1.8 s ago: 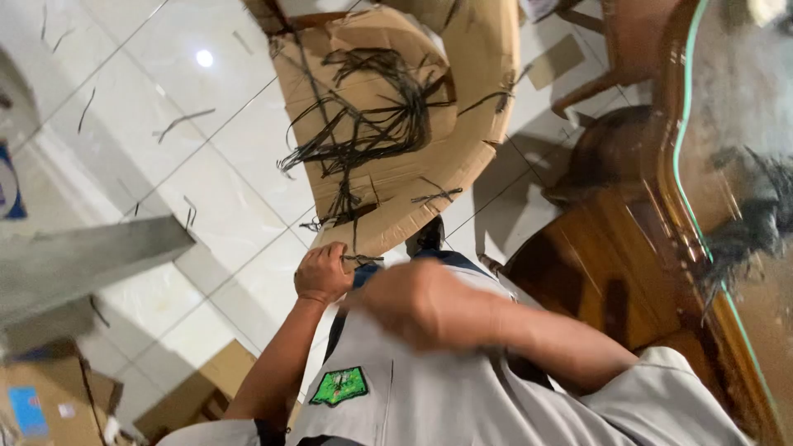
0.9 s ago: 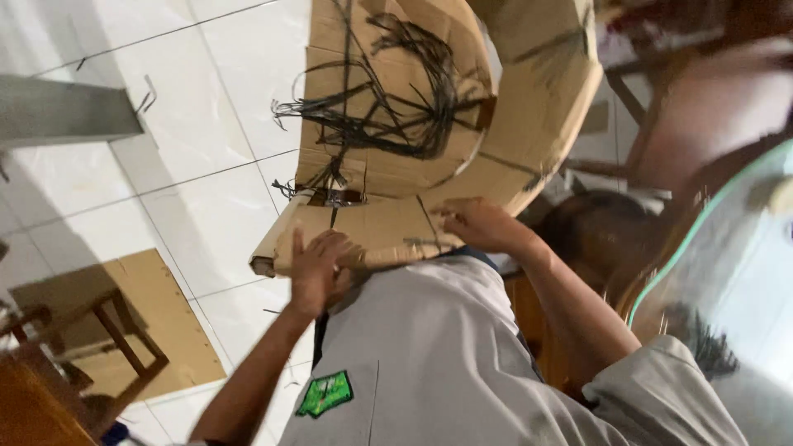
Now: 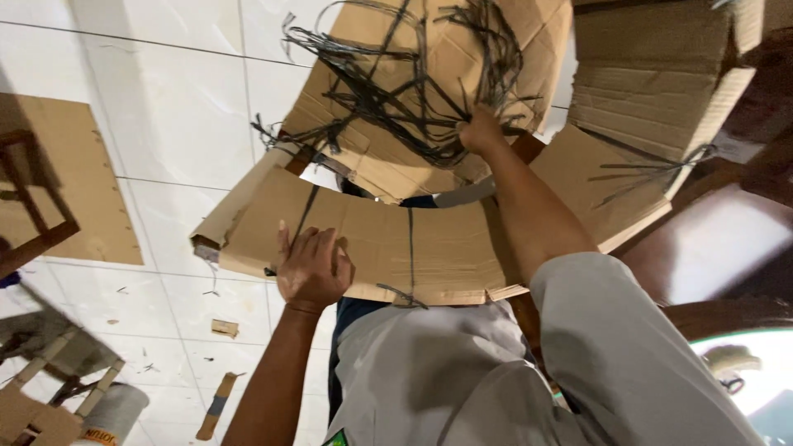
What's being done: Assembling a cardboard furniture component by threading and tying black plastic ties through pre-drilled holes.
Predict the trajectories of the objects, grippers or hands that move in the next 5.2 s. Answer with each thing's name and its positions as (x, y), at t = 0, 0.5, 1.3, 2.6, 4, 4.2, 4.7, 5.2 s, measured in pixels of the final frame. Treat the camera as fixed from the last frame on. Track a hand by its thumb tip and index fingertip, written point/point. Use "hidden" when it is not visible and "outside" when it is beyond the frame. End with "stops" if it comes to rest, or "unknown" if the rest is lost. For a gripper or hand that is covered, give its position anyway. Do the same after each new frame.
black plastic tie strand: hidden (453, 118) (338, 398) (389, 285) (409, 428) (354, 387) (387, 343) (398, 344)
left hand: (338, 247)/(334, 231) (335, 252)/(328, 232) (281, 312)/(322, 345) (180, 256)/(190, 254) outside/(399, 385) (328, 378)/(362, 379) (116, 298)/(169, 300) (205, 321)/(255, 313)
right hand: (454, 122)/(471, 106) (468, 148)/(458, 114) (400, 424)/(355, 403) (538, 377)/(545, 369) (412, 418)/(416, 406) (376, 385)/(381, 378) (555, 351)/(534, 356) (564, 352)/(572, 337)

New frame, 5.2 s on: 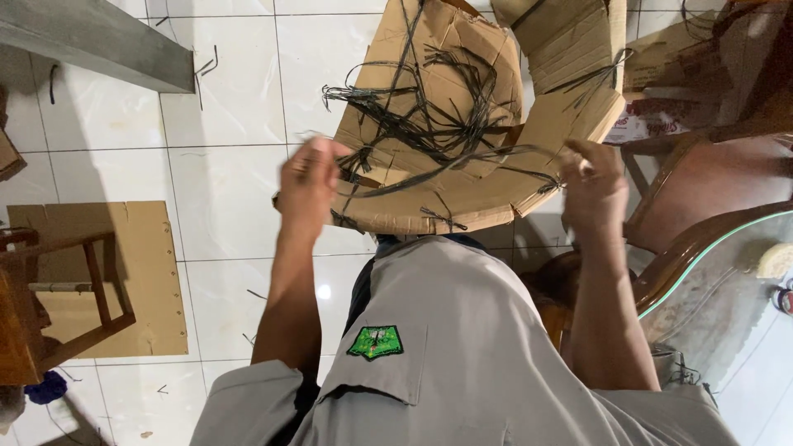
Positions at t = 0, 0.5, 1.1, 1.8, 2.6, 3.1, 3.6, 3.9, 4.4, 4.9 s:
black plastic tie strand: (446, 165) (474, 180) (440, 201) (409, 161) (390, 147) (404, 150) (442, 159) (461, 163) (479, 166) (546, 202)
left hand: (319, 139)/(345, 154) (431, 197)/(435, 210) (449, 224)/(462, 197) (261, 121)/(271, 119) (153, 137)/(165, 131) (175, 137)/(182, 128) (237, 137)/(231, 151) (249, 143)/(245, 163) (272, 141)/(271, 157) (507, 214)/(515, 164)
right hand: (568, 151)/(570, 143) (425, 199)/(418, 182) (434, 191)/(448, 199) (464, 177)/(459, 186) (619, 145)/(623, 160) (653, 144)/(633, 180) (681, 160)/(669, 181) (711, 166)/(695, 185) (732, 181)/(709, 190) (599, 189)/(584, 194)

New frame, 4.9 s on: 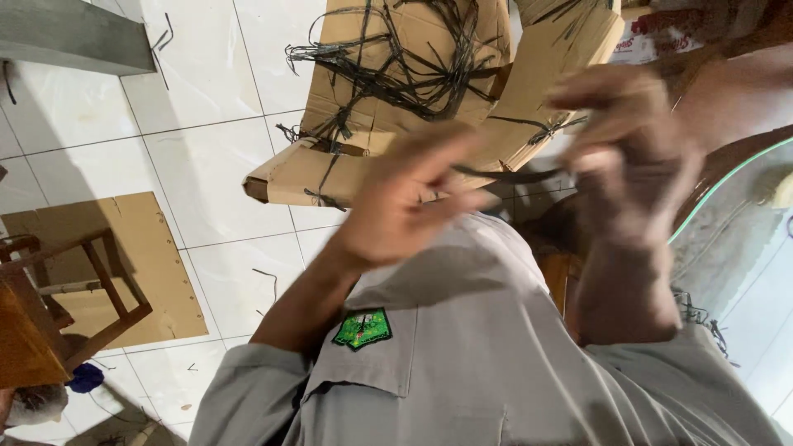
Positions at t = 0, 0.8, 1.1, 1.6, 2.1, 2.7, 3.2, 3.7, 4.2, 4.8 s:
black plastic tie strand: (520, 176) (561, 175) (605, 213) (576, 195) (514, 171) (448, 147) (437, 160) (465, 129) (489, 136) (489, 176)
left hand: (479, 193)/(481, 135) (475, 169)/(481, 152) (450, 194)/(450, 165) (454, 184)/(454, 166) (488, 152)/(467, 155) (450, 143)/(446, 153) (444, 141)/(440, 145) (451, 84)/(451, 94) (485, 146)/(480, 158) (488, 184)/(487, 186)
right hand: (580, 158)/(566, 161) (609, 191)/(607, 192) (660, 218)/(652, 217) (591, 203)/(582, 205) (500, 185)/(503, 185) (495, 198)/(488, 202) (481, 216)/(467, 221) (475, 230)/(479, 225) (494, 209)/(497, 212) (497, 175)/(503, 174)

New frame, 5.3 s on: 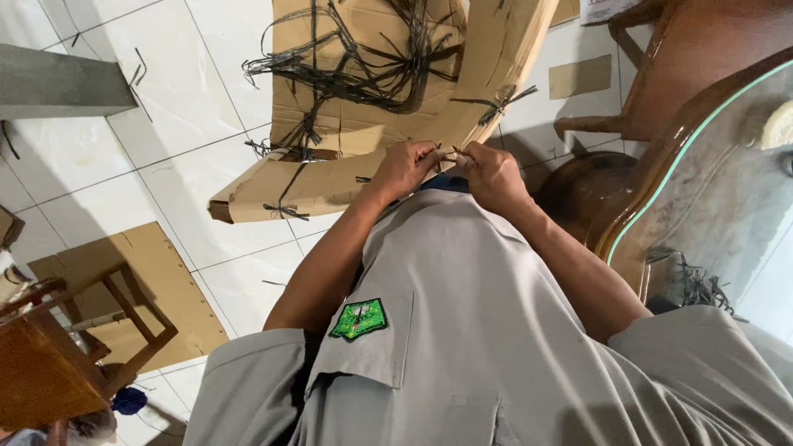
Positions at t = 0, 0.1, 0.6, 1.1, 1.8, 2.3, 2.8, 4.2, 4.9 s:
black plastic tie strand: (446, 154) (449, 152) (442, 155) (442, 161) (437, 152) (441, 154) (439, 156) (430, 160) (447, 170)
left hand: (440, 154)/(433, 170) (442, 154)/(435, 171) (440, 156)/(434, 169) (437, 153)/(431, 167) (438, 146)/(434, 157) (440, 147)/(432, 158) (443, 148)/(433, 158) (419, 171)/(421, 168) (439, 166)/(426, 173)
right hand: (457, 161)/(463, 165) (460, 168)/(463, 171) (449, 158)/(455, 159) (461, 158)/(469, 136) (438, 164)/(446, 146) (442, 161)/(444, 168) (440, 164)/(440, 158) (439, 167)/(442, 171) (454, 178)/(450, 177)

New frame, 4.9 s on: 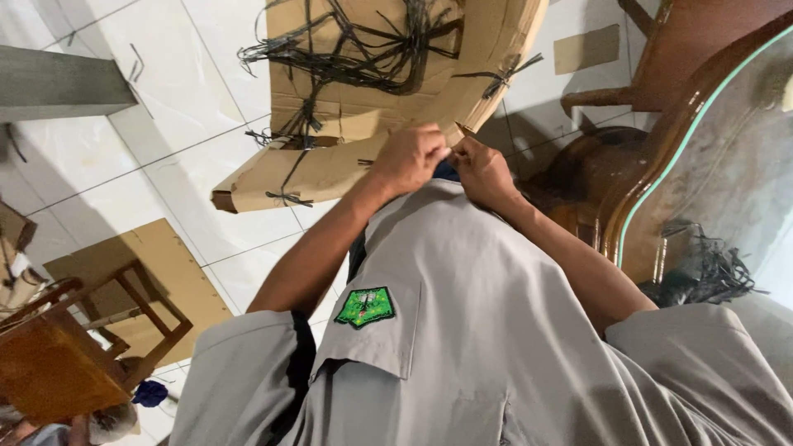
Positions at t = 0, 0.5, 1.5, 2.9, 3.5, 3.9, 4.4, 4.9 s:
black plastic tie strand: (451, 151) (430, 138) (439, 138) (434, 127) (437, 130) (434, 128) (432, 131) (440, 132)
left hand: (442, 147)/(430, 155) (410, 121)/(402, 125) (441, 129)/(435, 129) (437, 133)/(435, 130) (439, 132)/(436, 130) (438, 126)/(434, 126) (432, 120)/(429, 120) (437, 134)/(435, 119)
right hand: (458, 159)/(454, 159) (453, 159)/(455, 161) (456, 151)/(457, 151) (437, 140)/(439, 132) (442, 142)/(441, 138) (436, 140)/(440, 135) (440, 137)/(441, 134) (446, 135)/(442, 131)

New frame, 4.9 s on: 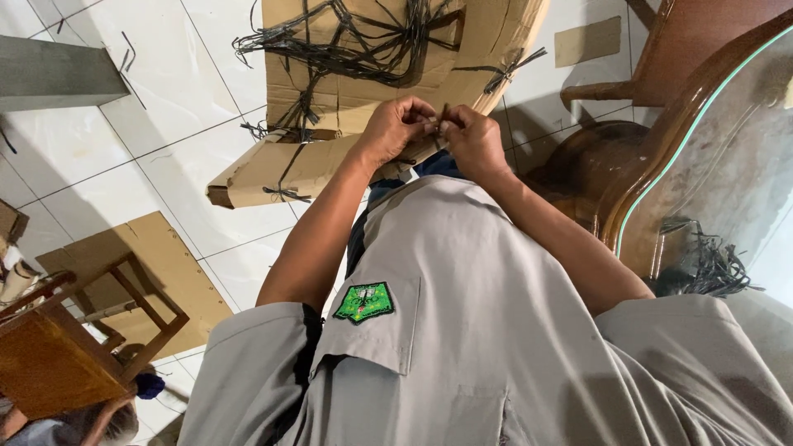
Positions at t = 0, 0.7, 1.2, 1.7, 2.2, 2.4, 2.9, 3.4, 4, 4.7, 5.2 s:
left hand: (435, 126)/(434, 111) (415, 113)/(413, 115) (412, 125)/(409, 130) (417, 123)/(409, 125) (439, 118)/(431, 118) (439, 124)/(437, 122) (430, 119)/(433, 124) (430, 121)/(428, 116) (426, 131)/(414, 95) (423, 117)/(415, 91) (428, 122)/(421, 120)
right hand: (445, 128)/(441, 123) (454, 129)/(445, 129) (439, 114)/(447, 129) (438, 132)/(444, 143) (448, 121)/(457, 130) (445, 111)/(453, 119) (434, 122)/(436, 117) (435, 133)/(434, 124) (440, 123)/(438, 118) stops

